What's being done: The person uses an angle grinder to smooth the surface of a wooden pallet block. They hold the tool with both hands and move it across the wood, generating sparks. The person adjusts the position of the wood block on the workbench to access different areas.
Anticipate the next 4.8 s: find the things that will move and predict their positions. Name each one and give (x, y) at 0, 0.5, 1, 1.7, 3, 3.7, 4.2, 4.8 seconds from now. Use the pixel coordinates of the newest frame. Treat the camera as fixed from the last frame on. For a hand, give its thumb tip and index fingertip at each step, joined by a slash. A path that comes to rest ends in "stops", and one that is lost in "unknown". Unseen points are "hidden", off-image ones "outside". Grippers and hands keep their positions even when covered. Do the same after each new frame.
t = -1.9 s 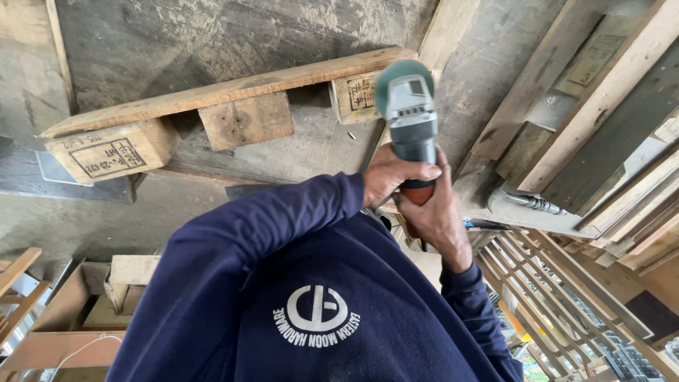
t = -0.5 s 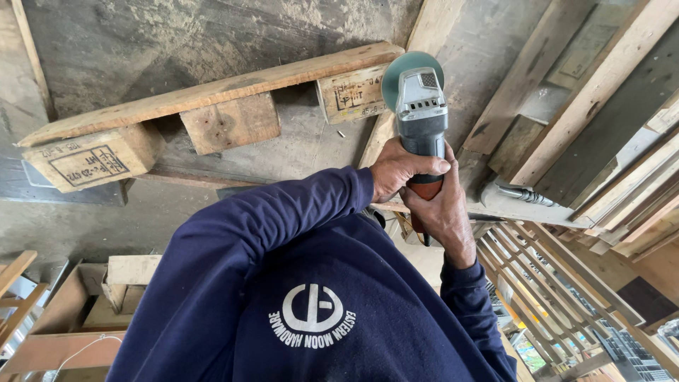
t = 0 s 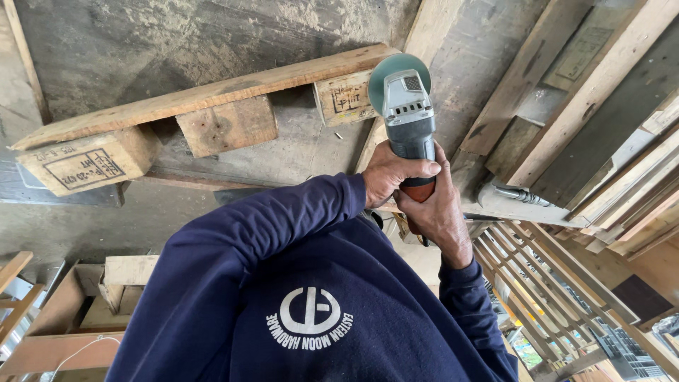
angle grinder with green disc: (408, 124) (411, 125) (429, 126) (419, 128) (425, 124) (381, 149) (409, 151) (367, 158)
left hand: (434, 168)/(438, 153) (436, 170)/(439, 155) (450, 172)/(455, 157) (442, 174)/(447, 159) (446, 171)/(448, 156) (410, 186)/(407, 166) (430, 196)/(433, 179) (391, 198)/(388, 174)
right hand: (399, 191)/(436, 139) (400, 191)/(439, 138) (412, 190)/(450, 145) (406, 192)/(443, 142) (412, 189)/(451, 140) (378, 210)/(413, 155) (397, 211)/(433, 163) (364, 221)/(398, 170)

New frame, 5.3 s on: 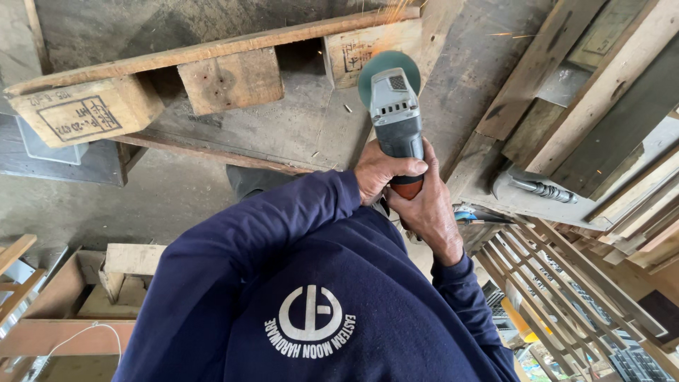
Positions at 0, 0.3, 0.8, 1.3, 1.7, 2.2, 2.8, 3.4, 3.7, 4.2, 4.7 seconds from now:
angle grinder with green disc: (397, 123) (422, 120) (390, 127) (401, 128) (413, 125) (421, 120) (446, 106) (453, 106) (454, 114) (466, 99) (460, 101)
left hand: (421, 167)/(423, 148) (441, 167)/(446, 153) (416, 168)/(414, 149) (422, 173)/(426, 155) (430, 174)/(435, 159) (448, 162)/(447, 151) (470, 157)/(469, 149) (482, 148)/(479, 141) (487, 147)/(481, 140) (492, 146)/(486, 138) (493, 139)/(486, 133)
right hand: (386, 189)/(428, 136) (403, 184)/(446, 134) (381, 193)/(422, 138) (390, 194)/(426, 149) (394, 187)/(432, 144) (409, 189)/(446, 140) (435, 184)/(471, 136) (445, 177)/(476, 129) (445, 181)/(479, 130) (453, 172)/(482, 126) (451, 174)/(479, 124)

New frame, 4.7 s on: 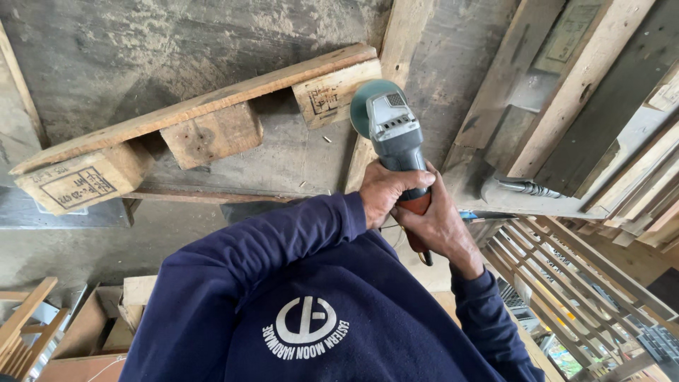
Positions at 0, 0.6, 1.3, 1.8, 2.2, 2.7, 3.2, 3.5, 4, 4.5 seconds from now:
angle grinder with green disc: (396, 140) (415, 147) (531, 212) (396, 151) (389, 147) (340, 171) (351, 165) (365, 163) (344, 169) (379, 157)
left hand: (429, 173)/(427, 166) (436, 188)/(436, 178) (541, 254)/(521, 253) (418, 193)/(419, 182) (410, 190)/(412, 176) (367, 206)/(367, 188) (375, 204)/(373, 185) (387, 205)/(390, 191) (370, 206)/(371, 191) (398, 199)/(401, 187)
right hand: (395, 210)/(420, 157) (402, 214)/(429, 168) (479, 262)/(504, 242) (378, 216)/(413, 168) (377, 214)/(411, 165) (339, 233)/(367, 179) (345, 227)/(376, 176) (357, 225)/(391, 175) (341, 231)/(371, 179) (367, 221)/(402, 174)

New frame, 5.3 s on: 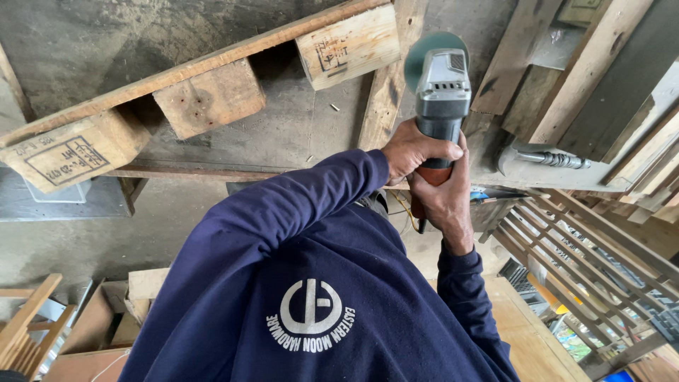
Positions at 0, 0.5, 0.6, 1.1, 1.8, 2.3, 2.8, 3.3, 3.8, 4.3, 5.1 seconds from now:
angle grinder with green disc: (441, 104) (357, 124) (353, 124) (350, 122) (348, 123) (355, 103) (358, 101) (363, 100) (368, 103) (357, 104) (349, 119)
left hand: (454, 154)/(456, 137) (388, 167)/(388, 145) (384, 168)/(381, 145) (382, 166)/(385, 145) (384, 163)/(386, 138) (384, 148)/(381, 124) (389, 149)/(388, 127) (393, 148)/(396, 130) (395, 153)/(398, 136) (393, 154)/(396, 132) (386, 160)/(387, 137)
right hand: (412, 173)/(453, 129) (356, 197)/(392, 136) (353, 196)/(389, 136) (357, 194)/(390, 133) (352, 190)/(388, 126) (355, 180)/(390, 116) (352, 178)/(391, 114) (359, 177)/(396, 113) (360, 179)/(395, 118) (362, 184)/(399, 118) (357, 191)/(390, 127)

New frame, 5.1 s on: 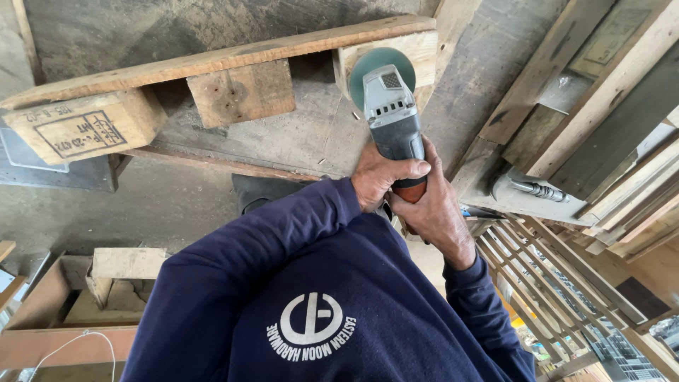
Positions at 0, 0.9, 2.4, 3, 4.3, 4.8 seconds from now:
angle grinder with green disc: (393, 124) (389, 130) (425, 111) (415, 111) (400, 137) (378, 140)
left hand: (427, 168)/(426, 145) (419, 175)/(417, 153) (443, 163)/(448, 145) (442, 159)/(442, 140) (423, 186)/(427, 171) (409, 183)/(402, 166)
right hand: (391, 195)/(429, 137) (387, 199)/(421, 141) (405, 183)/(451, 130) (405, 184)/(446, 131) (388, 206)/(424, 157) (375, 213)/(401, 157)

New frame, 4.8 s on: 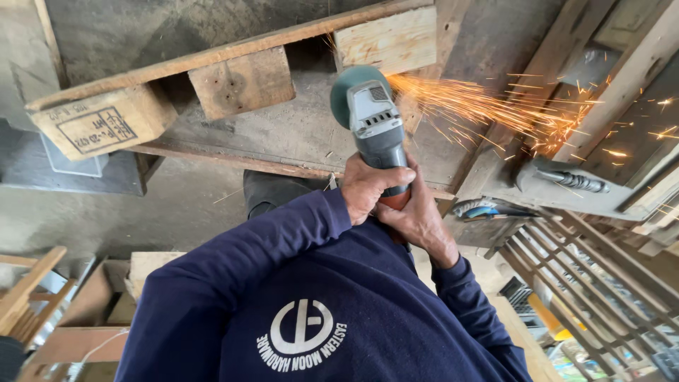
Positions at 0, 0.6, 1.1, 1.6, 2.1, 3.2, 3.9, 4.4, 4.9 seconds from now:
angle grinder with green disc: (377, 132) (382, 127) (372, 130) (391, 124) (384, 125) (400, 126) (409, 130) (406, 125) (403, 128)
left hand: (409, 174)/(403, 157) (414, 168)/(407, 152) (408, 167)/(403, 155) (422, 164)/(415, 150) (417, 164)/(409, 149) (430, 168)/(425, 157) (434, 169)/(434, 151) (431, 170)/(431, 152) (428, 174)/(424, 149)
right hand: (375, 207)/(402, 148) (379, 201)/(401, 146) (374, 202)/(394, 146) (384, 196)/(404, 147) (380, 197)/(396, 147) (394, 199)/(412, 151) (395, 196)/(433, 144) (393, 195)/(434, 142) (390, 199)/(431, 146)

